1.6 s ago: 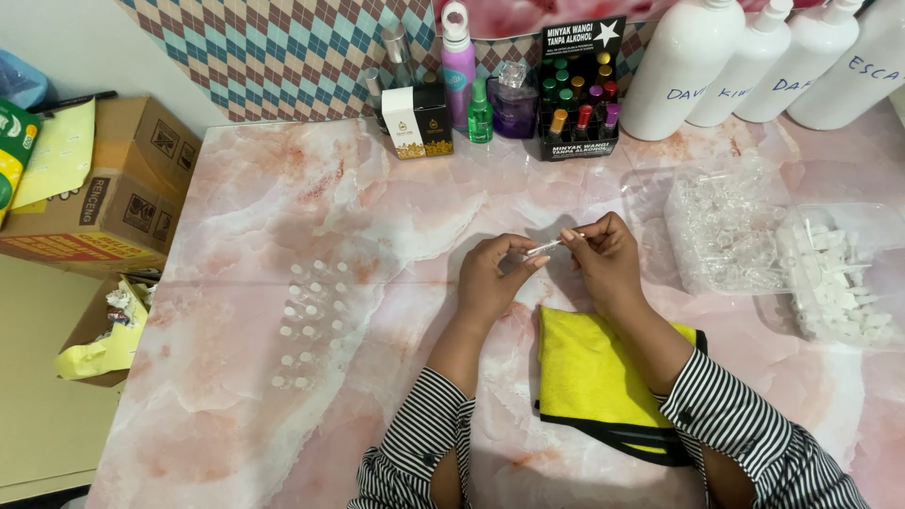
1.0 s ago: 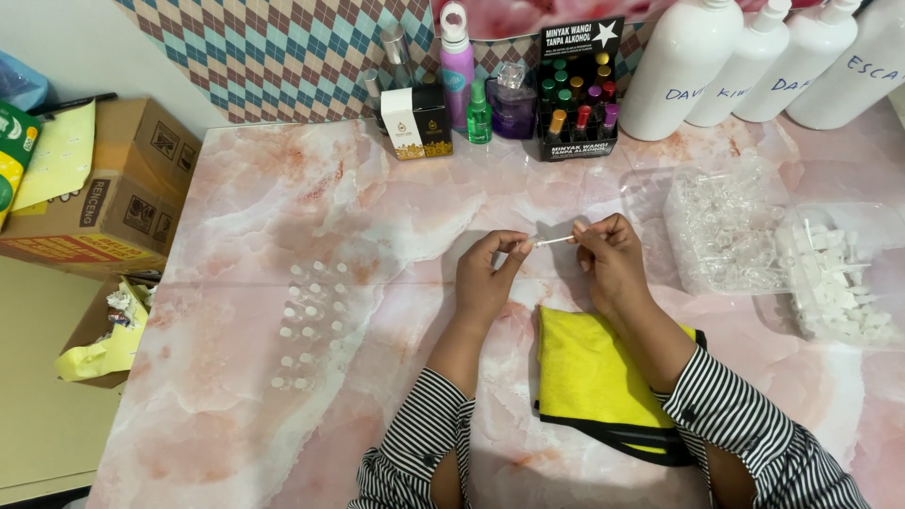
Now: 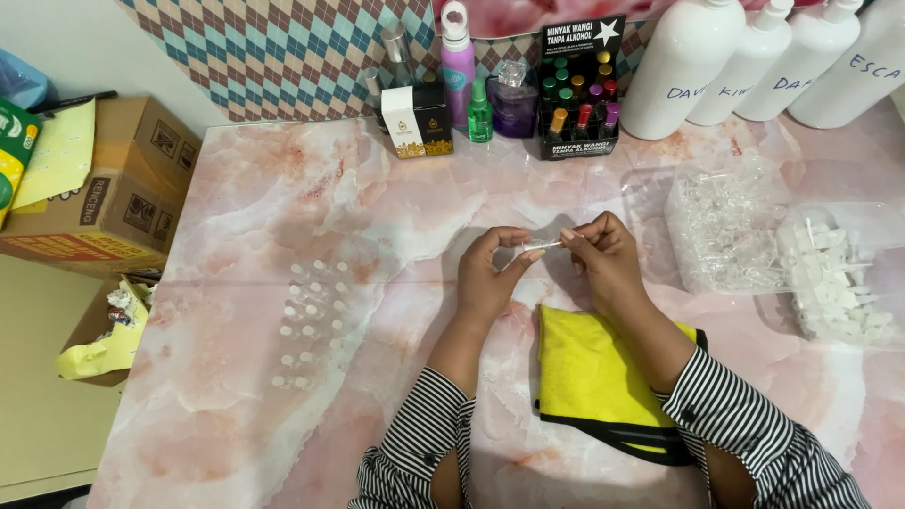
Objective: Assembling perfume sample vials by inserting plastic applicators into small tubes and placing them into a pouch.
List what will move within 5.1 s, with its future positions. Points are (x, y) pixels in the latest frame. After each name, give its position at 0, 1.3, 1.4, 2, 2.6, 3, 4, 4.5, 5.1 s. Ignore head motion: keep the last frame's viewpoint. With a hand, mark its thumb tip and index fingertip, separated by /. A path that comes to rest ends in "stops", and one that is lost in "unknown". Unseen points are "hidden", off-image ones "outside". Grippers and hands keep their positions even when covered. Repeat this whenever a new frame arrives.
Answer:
small clear vial: (526, 247) (525, 241) (525, 240) (527, 248) (527, 249) (529, 248) (522, 251) (505, 236) (502, 232)
white cotton swab: (547, 245) (559, 237) (559, 236) (550, 240) (549, 242) (559, 239) (549, 245) (530, 245) (539, 263)
left hand: (540, 250)/(528, 235) (522, 236)/(524, 231) (524, 237)/(522, 231) (541, 254)/(530, 233) (542, 254)/(532, 233) (541, 251)/(530, 231) (524, 238)/(529, 230) (501, 229)/(502, 220) (502, 231)/(494, 215)
right hand: (562, 231)/(579, 238) (580, 219)/(598, 227) (582, 218)/(600, 228) (565, 230)/(583, 237) (565, 229)/(582, 236) (579, 221)/(595, 230) (563, 229)/(579, 234) (550, 251)/(566, 250) (546, 342)/(557, 314)

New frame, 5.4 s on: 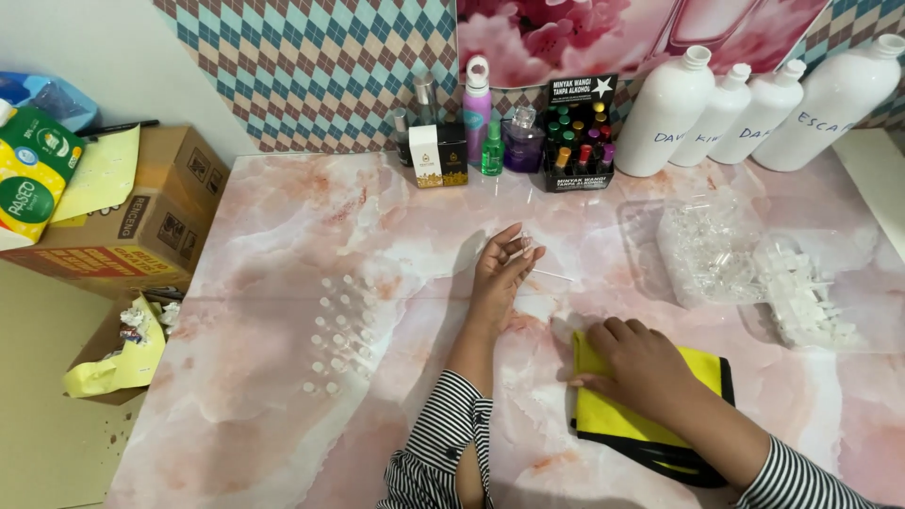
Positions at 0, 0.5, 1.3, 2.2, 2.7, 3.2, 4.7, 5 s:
small clear vial: (527, 247) (561, 266) (552, 255) (551, 254) (560, 264) (549, 253) (560, 263) (559, 268)
yellow cloth with black trim: (636, 400) (588, 329) (608, 321) stops
left hand: (529, 254)/(520, 227) (565, 276)/(562, 252) (551, 261)/(548, 234) (549, 259)/(547, 236) (567, 272)/(566, 250) (549, 254)/(547, 237) (561, 262)/(566, 253) (570, 271)/(564, 256)
right hand: (576, 385)/(592, 336) (579, 276)/(581, 263) (576, 283)/(565, 268) (569, 285)/(559, 271) (575, 280)/(570, 268) (565, 284)/(560, 272) (572, 279)/(573, 265) (572, 278)/(570, 264)

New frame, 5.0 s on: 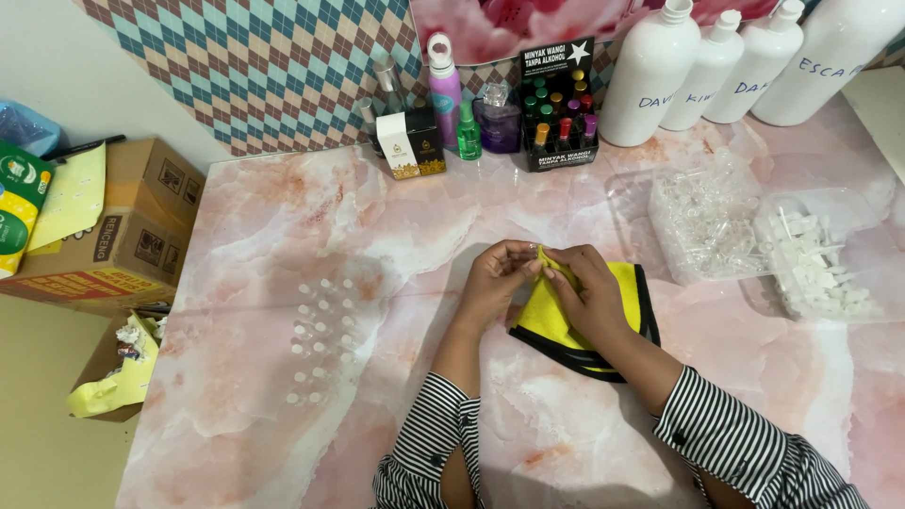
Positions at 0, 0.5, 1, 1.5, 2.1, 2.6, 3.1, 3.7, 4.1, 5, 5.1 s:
left hand: (546, 261)/(540, 245) (532, 249)/(536, 236) (530, 251)/(528, 232) (543, 261)/(544, 237) (526, 246)/(528, 228) (543, 262)/(538, 234) (535, 256)/(537, 236) (542, 259)/(541, 243) (544, 265)/(547, 251) (534, 255)/(539, 242) (537, 254)/(541, 243)
right hand: (549, 268)/(545, 253) (552, 267)/(552, 252) (544, 273)/(544, 263) (550, 269)/(551, 257) (546, 268)/(545, 257) (546, 270)/(547, 257) (549, 268)/(548, 254) (560, 260)/(557, 246) (562, 267)/(553, 257) (541, 287)/(544, 274) (536, 291)/(537, 281)

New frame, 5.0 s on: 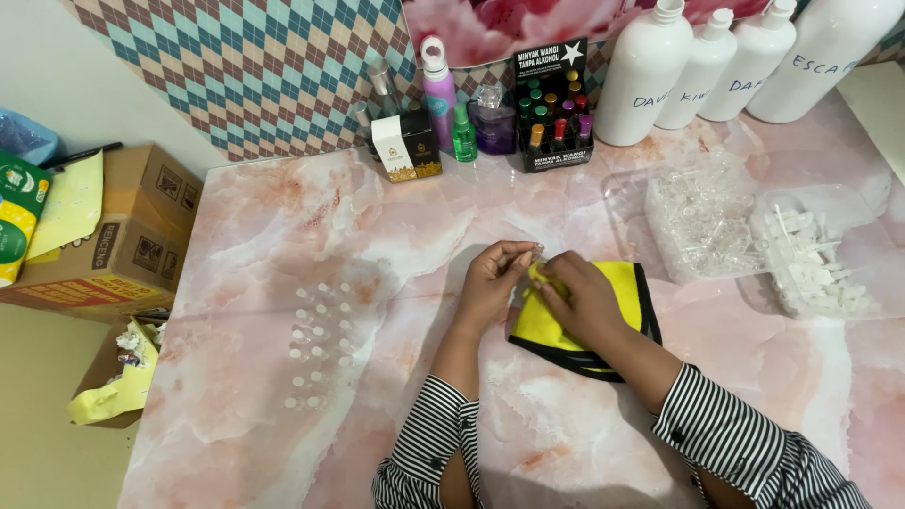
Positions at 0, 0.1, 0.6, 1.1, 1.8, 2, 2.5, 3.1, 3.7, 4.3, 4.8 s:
left hand: (530, 255)/(534, 241) (533, 253)/(536, 242) (526, 252)/(530, 236) (530, 256)/(532, 250) (543, 261)/(538, 249) (543, 258)/(539, 247) (515, 243)/(523, 232) (544, 266)/(540, 243) (524, 250)/(524, 230) (542, 264)/(535, 238) (547, 264)/(547, 247)
right hand: (538, 286)/(540, 273) (533, 290)/(533, 280) (554, 265)/(561, 253) (538, 273)/(546, 261) (542, 275)/(547, 257) (541, 275)/(549, 260) (543, 274)/(544, 262) (546, 267)/(548, 259) (536, 279)/(535, 270) (550, 261)/(551, 249) (551, 265)/(554, 251)

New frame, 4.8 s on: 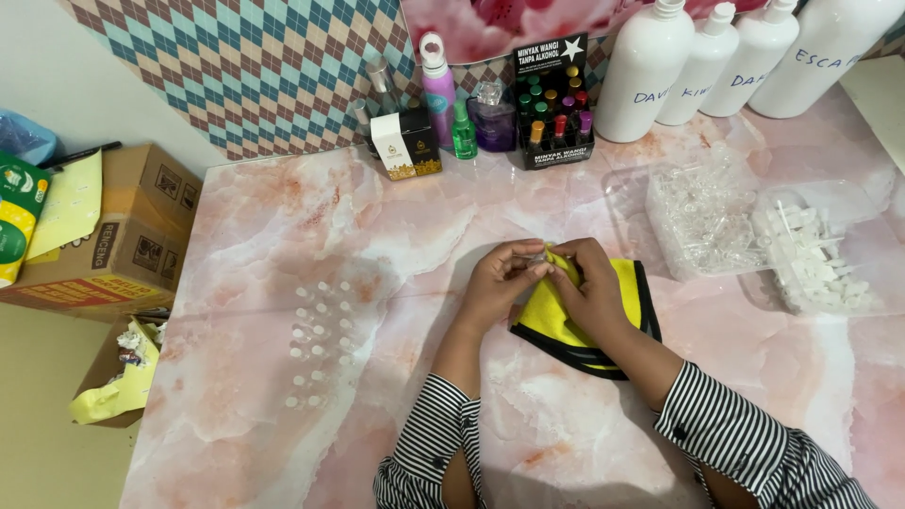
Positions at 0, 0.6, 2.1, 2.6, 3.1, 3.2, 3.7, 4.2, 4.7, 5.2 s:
small clear vial: (540, 256) (532, 250) (529, 248) (523, 246) (529, 252) (533, 250) (521, 248) (534, 253) (516, 250) (527, 249)
left hand: (547, 263)/(547, 246) (530, 252)/(533, 240) (524, 247)/(532, 246) (519, 244)/(525, 233) (523, 246)/(532, 237) (530, 249)/(536, 238) (527, 250)/(521, 230) (538, 254)/(536, 239) (528, 248)/(513, 229) (542, 253)/(533, 238)
right hand: (552, 264)/(554, 250) (542, 271)/(549, 252) (542, 271)/(541, 257) (538, 276)/(531, 259) (544, 272)/(543, 259) (546, 269)/(546, 256) (537, 277)/(536, 263) (550, 268)/(552, 255) (524, 290)/(526, 278) (534, 278)/(539, 271)

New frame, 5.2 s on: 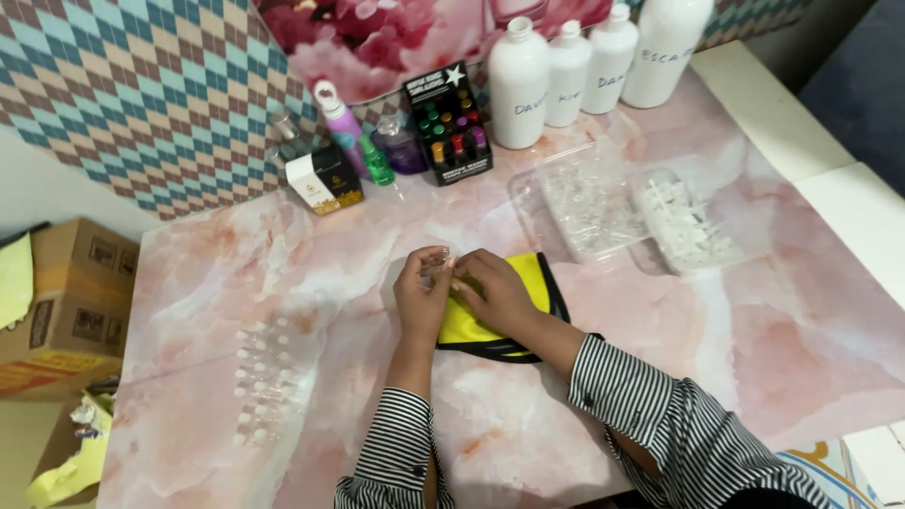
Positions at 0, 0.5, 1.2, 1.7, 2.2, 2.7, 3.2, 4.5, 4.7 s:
small clear vial: (440, 259) (602, 225) hidden hidden hidden (441, 268) (444, 274) (418, 298) (391, 331)
white plastic applicator cap: hidden hidden hidden hidden (480, 244) (461, 253) (455, 266) (431, 285) (406, 312)
left hand: (453, 260)/(443, 248) (605, 232)/(610, 206) (677, 258)/(677, 242) (604, 268)/(615, 249) (477, 287)/(477, 268) (445, 273)/(435, 262) (451, 277)/(443, 267) (423, 309)/(417, 286) (395, 345)/(385, 323)
right hand: (452, 284)/(455, 277) (627, 226)/(622, 213) (673, 244)/(666, 224) (683, 215)/(669, 206) (474, 247)/(482, 235) (457, 254)/(468, 241) (452, 264)/(460, 261) (433, 295)/(433, 277) (410, 325)/(405, 305)

